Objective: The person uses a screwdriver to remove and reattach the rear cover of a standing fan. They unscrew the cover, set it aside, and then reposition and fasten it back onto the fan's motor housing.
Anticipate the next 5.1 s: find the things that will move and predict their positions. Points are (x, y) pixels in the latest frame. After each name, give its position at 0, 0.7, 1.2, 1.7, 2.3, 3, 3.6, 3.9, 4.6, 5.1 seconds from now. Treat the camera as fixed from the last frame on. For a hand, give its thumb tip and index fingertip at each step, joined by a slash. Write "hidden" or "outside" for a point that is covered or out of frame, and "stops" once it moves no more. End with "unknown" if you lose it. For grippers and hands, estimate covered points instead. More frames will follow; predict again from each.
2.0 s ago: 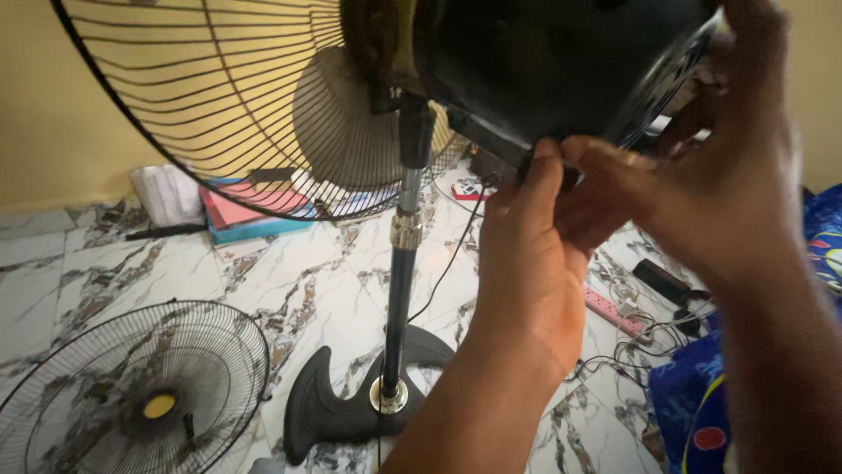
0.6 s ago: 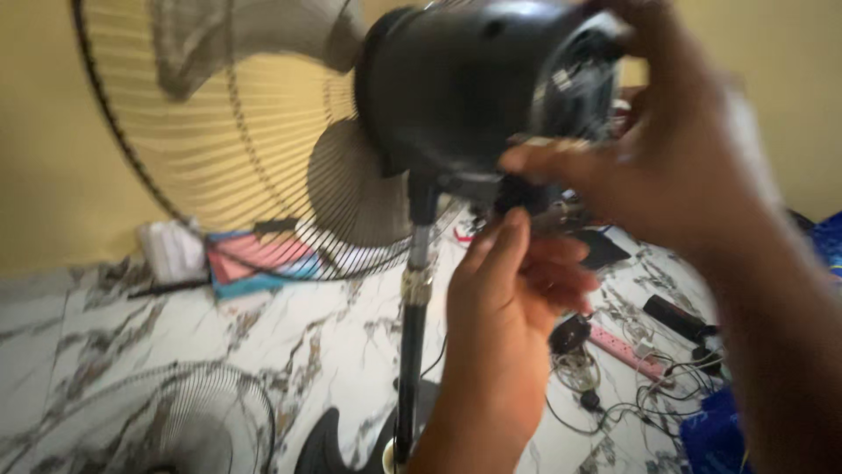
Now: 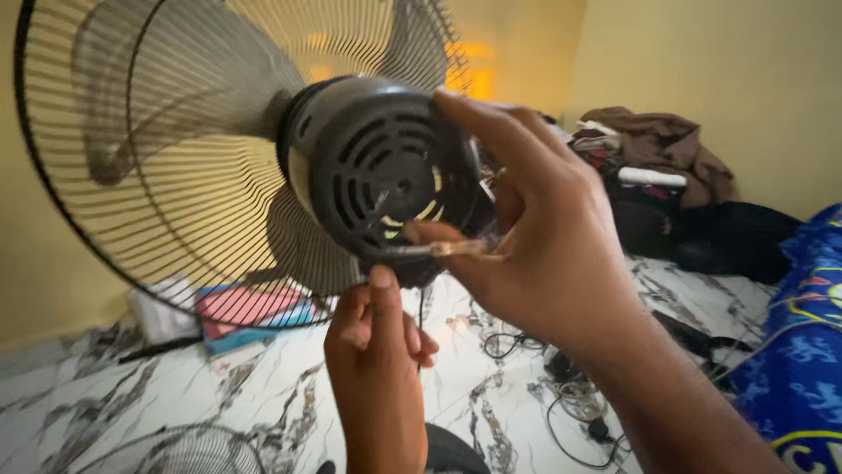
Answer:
black vented motor cover: (388, 171) (375, 182) (358, 196) (340, 219) (351, 172) (358, 174) (338, 169) (348, 165) (389, 145) (370, 152)
black standing fan: (368, 270) (371, 281) (372, 308) (363, 283) (366, 271) (372, 283) (370, 266) (364, 264) (378, 261) (395, 259)
clear-handled screwdriver: (460, 246) (406, 275) (397, 304) (407, 236) (415, 193) (445, 195) (379, 239) (403, 197) (501, 167) (460, 196)
left hand: (380, 270)/(410, 299) (229, 252)/(197, 286) (236, 251)/(201, 256) (278, 222)/(259, 164) (287, 207)/(257, 151) (301, 209)/(274, 163) (71, 119)/(101, 139) (104, 130)/(92, 145) (453, 208)/(365, 146) (353, 205)/(289, 125)
right hand: (417, 236)/(454, 98) (367, 275)/(458, 97) (345, 314)/(450, 116) (370, 232)/(443, 150) (389, 198)/(453, 115) (399, 202)/(449, 123) (346, 226)/(362, 106) (376, 231)/(408, 88) (464, 177)/(513, 75) (435, 193)/(463, 144)

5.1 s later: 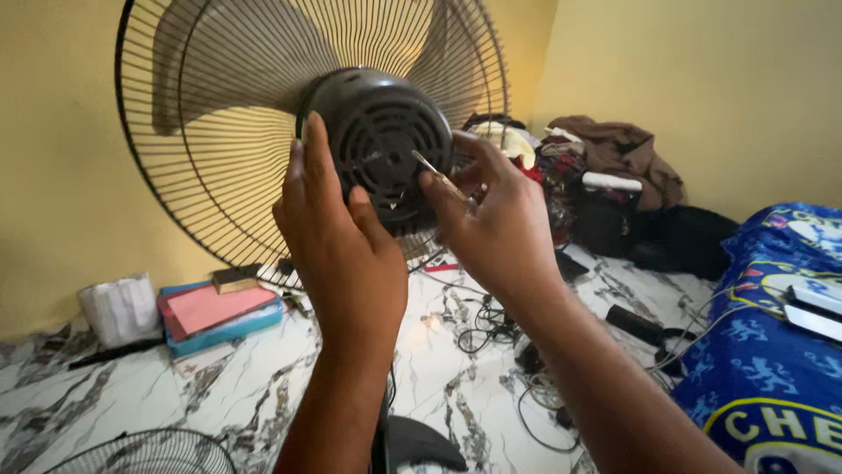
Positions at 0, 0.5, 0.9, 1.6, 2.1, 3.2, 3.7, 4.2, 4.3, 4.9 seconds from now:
black standing fan: (388, 250) (381, 252) (368, 254) (349, 423) stops
clear-handled screwdriver: (454, 188) (461, 170) (455, 172) (164, 457) outside outside outside outside outside outside
left hand: (362, 191)/(314, 116) (390, 190)/(305, 128) (367, 145)/(251, 99) outside outside outside outside outside outside outside
right hand: (433, 184)/(456, 145) (426, 183)/(461, 146) (451, 165)/(495, 115) outside/(156, 452) outside outside outside outside outside outside

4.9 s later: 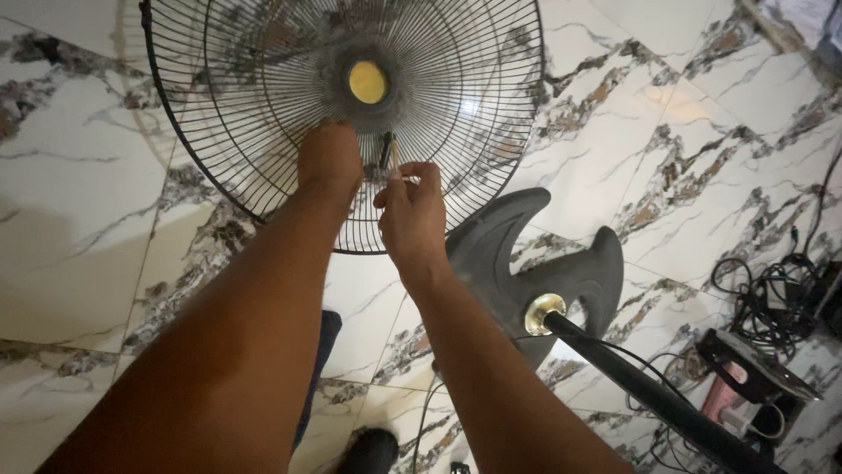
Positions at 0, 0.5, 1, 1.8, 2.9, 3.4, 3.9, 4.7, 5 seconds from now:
clear-handled screwdriver: (399, 174) (444, 232) outside hidden hidden hidden hidden hidden hidden
small metal screw: hidden (370, 190) (515, 409) hidden hidden hidden hidden hidden hidden
left hand: (343, 158)/(347, 143) (367, 199)/(362, 191) (513, 441)/(500, 394) unknown
right hand: (395, 176)/(396, 175) (443, 240)/(443, 242) outside unknown

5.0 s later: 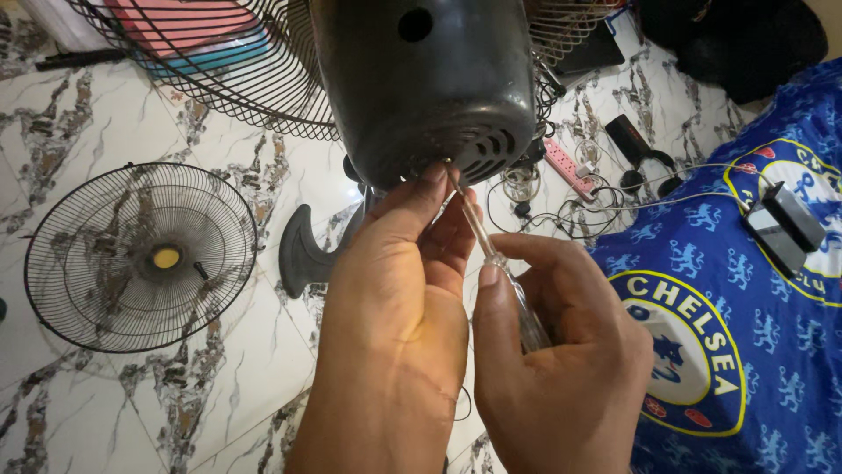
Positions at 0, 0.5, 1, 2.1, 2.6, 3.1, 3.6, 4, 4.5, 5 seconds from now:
black vented motor cover: (432, 86) (432, 86) (427, 66) (418, 61) (427, 60) (429, 67) (432, 69) (429, 72) (429, 71) (466, 139)
black standing fan: (368, 178) (368, 178) (357, 137) (339, 139) (351, 141) (360, 147) (367, 149) (367, 154) (367, 153) (379, 180)
clear-handled screwdriver: (497, 263) (490, 264) (478, 232) (466, 199) (475, 197) (477, 212) (475, 214) (477, 244) (486, 256) (483, 287)
small metal screw: (447, 163) (464, 163) (456, 164) (458, 158) (465, 154) (467, 162) (468, 165) (466, 160) (463, 156) (460, 175)
left hand: (429, 178)/(434, 175) (349, 114)/(285, 177) (404, 70)/(354, 142) (397, 53)/(395, 119) (410, 46)/(386, 125) (415, 55)/(390, 126) (426, 63)/(391, 131) (418, 65)/(393, 130) (415, 71)/(389, 130) (358, 186)/(348, 225)
right hand: (497, 270)/(505, 253) (456, 265)/(507, 255) (474, 229)/(495, 236) (466, 208)/(470, 220) (473, 218)/(459, 230) (468, 223)/(475, 230) (462, 212)/(486, 218) (472, 190)/(450, 219) (475, 181)/(451, 204) (467, 223)/(455, 223)

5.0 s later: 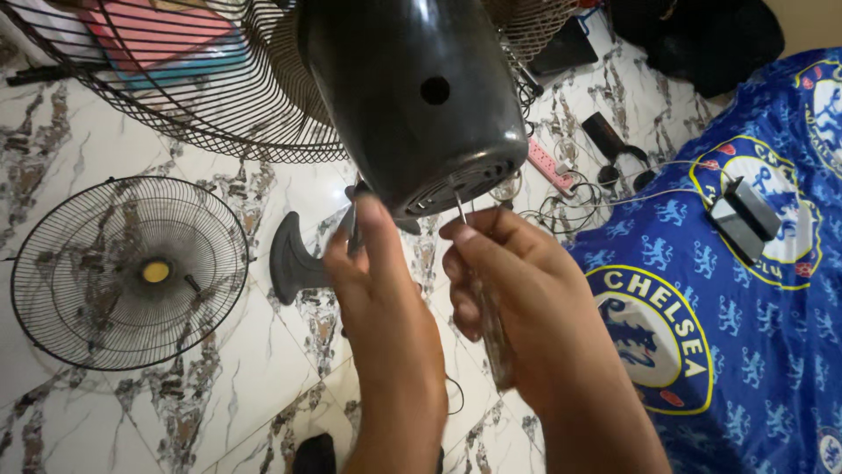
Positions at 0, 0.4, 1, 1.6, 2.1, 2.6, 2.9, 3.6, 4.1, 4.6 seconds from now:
black vented motor cover: (418, 105) (418, 105) (418, 105) (418, 105) (418, 105) (418, 105) (418, 105) (418, 105) (418, 105) (461, 150)
black standing fan: (362, 191) (362, 191) (362, 191) (362, 191) (362, 191) (362, 191) (362, 191) (362, 191) (362, 191) (386, 225)
clear-handled screwdriver: (482, 292) (471, 310) (487, 290) (480, 320) (503, 314) (532, 307) (527, 323) (519, 309) (492, 337) (487, 313)
small metal screw: (457, 192) (450, 231) (474, 286) (423, 297) hidden hidden hidden hidden hidden hidden
left hand: (365, 206)/(350, 237) (454, 253)/(466, 253) (479, 303)/(499, 289) (441, 314)/(464, 304) (484, 309)/(521, 311) (455, 299)/(488, 277) (456, 304)/(473, 276) (443, 309)/(463, 265) (467, 318)/(422, 319) (460, 253)/(485, 205)
right hand: (465, 236)/(453, 235) (463, 277)/(444, 263) (494, 323)/(500, 304) (500, 332)/(523, 307) (545, 308)/(559, 283) (548, 331)/(563, 308) (545, 342)/(554, 316) (546, 327)/(538, 301) (495, 346)/(505, 344) (494, 327)/(489, 317)

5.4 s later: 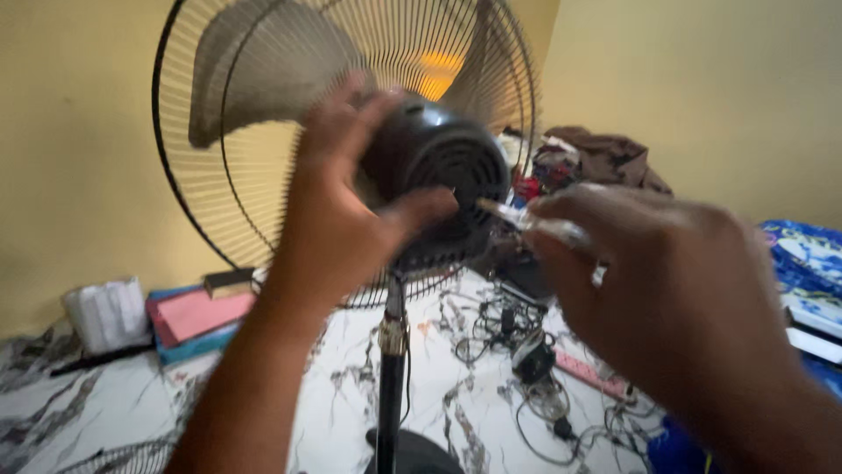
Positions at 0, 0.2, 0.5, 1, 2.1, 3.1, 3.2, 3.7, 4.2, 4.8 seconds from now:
black vented motor cover: (432, 178) (436, 176) (436, 176) (468, 195) hidden (433, 180) (435, 180) (433, 182) stops
black standing fan: (397, 279) (397, 273) (395, 267) (407, 260) hidden (391, 284) (392, 283) (386, 286) (383, 290) (382, 292)
clear-handled screwdriver: (537, 224) (521, 213) (533, 213) (585, 200) (506, 203) (482, 212) (487, 211) (482, 212) (483, 219) (501, 224)
left hand: (445, 200)/(386, 90) (375, 137)/(332, 91) (331, 141)/(271, 121) (361, 145)/(329, 143) unknown
right hand: (537, 239)/(542, 227) (531, 229)/(533, 216) (533, 223)/(522, 191) (582, 219)/(566, 193) (508, 209)/(505, 202) (489, 239)/(489, 209) (500, 222)/(498, 215) (495, 241)/(488, 210) (490, 243)/(494, 212) (497, 236)/(506, 211)

